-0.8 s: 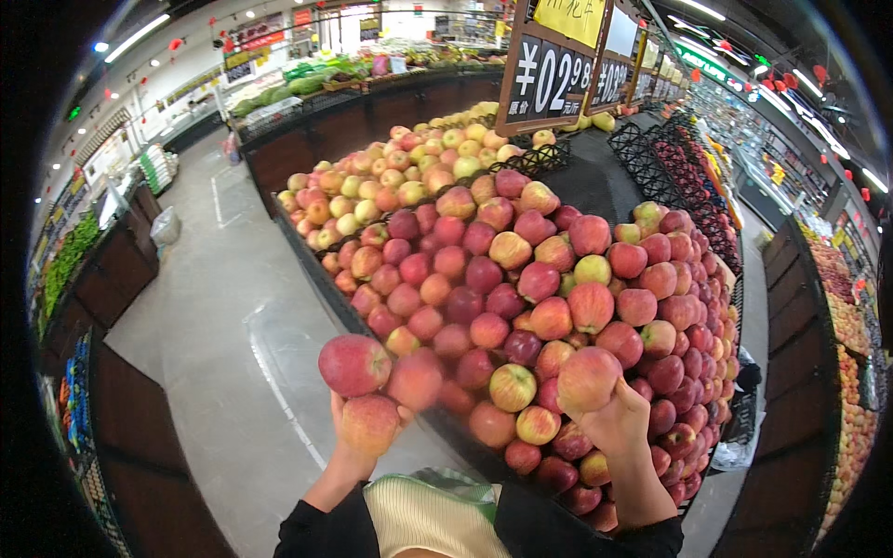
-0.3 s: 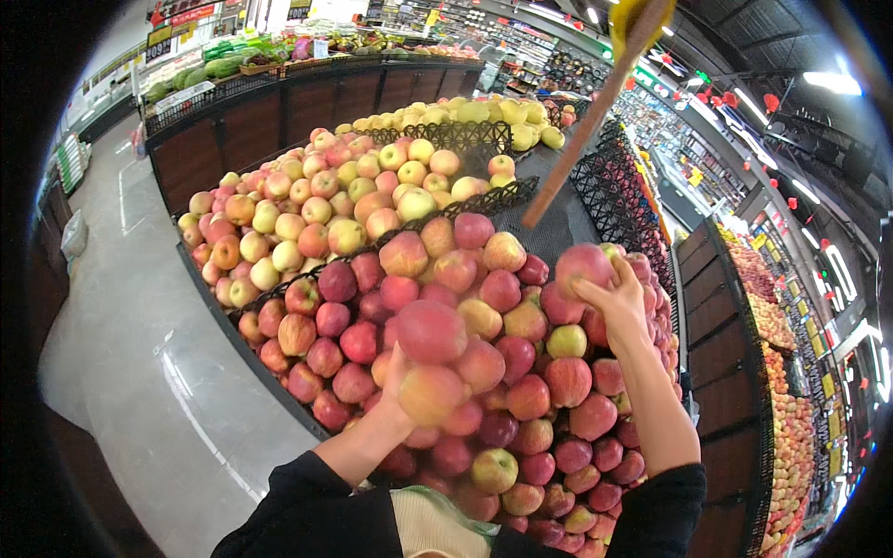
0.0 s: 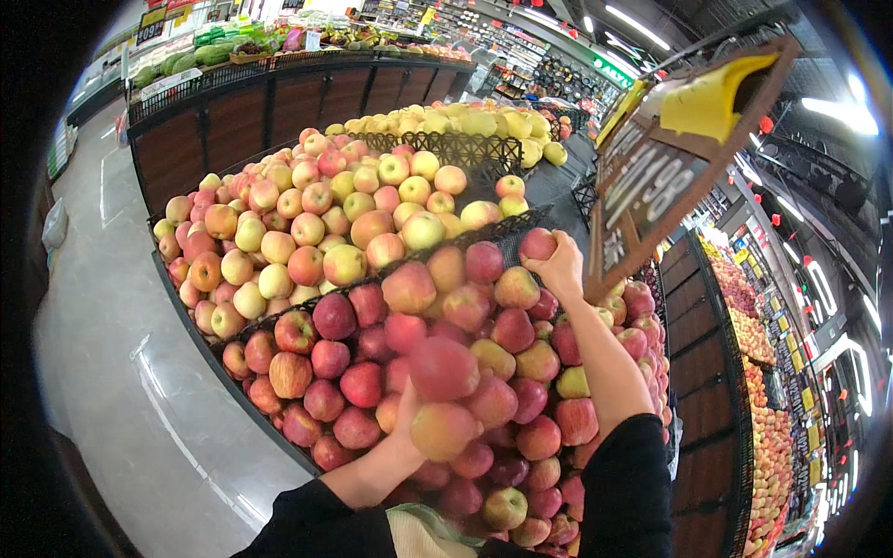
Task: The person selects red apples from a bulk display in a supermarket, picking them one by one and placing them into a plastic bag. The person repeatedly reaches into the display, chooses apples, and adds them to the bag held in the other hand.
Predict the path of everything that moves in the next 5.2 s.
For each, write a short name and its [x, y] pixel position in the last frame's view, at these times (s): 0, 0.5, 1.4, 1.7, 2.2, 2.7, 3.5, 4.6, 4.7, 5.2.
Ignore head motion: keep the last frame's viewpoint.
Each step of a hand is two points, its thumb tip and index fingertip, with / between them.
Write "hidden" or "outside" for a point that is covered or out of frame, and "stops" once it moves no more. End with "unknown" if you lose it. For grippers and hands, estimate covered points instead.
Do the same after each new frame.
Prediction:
red apple with yellow blush: [539, 246] [520, 250] [520, 250] [520, 250] [520, 250] [520, 250] [520, 250] [520, 250] [520, 250] hidden
red apple: [491, 400] [489, 403] [558, 277] [551, 273] [548, 272] [548, 272] [548, 272] [548, 272] [548, 272] hidden
deep red apple: [444, 370] [437, 366] [449, 370] [456, 373] [467, 380] [581, 290] hidden [589, 307] [589, 307] hidden
yellow-red apple: [442, 430] [439, 435] [440, 437] [443, 441] [443, 447] [447, 433] [529, 375] [608, 330] [608, 330] hidden
left hand: [416, 364]/[464, 363] [429, 383]/[453, 374] [401, 365]/[470, 374] [414, 368]/[471, 374] [445, 387]/[469, 376] [422, 376]/[464, 389] [427, 382]/[485, 384] [441, 398]/[487, 414] [449, 411]/[492, 424] outside
right hand: [524, 259]/[551, 236] [538, 274]/[536, 261] [550, 282]/[556, 256] [544, 282]/[546, 257] [464, 415]/[462, 356] [584, 286]/[596, 276] [514, 399]/[524, 353] [628, 513]/[638, 506] [627, 523]/[636, 516] outside

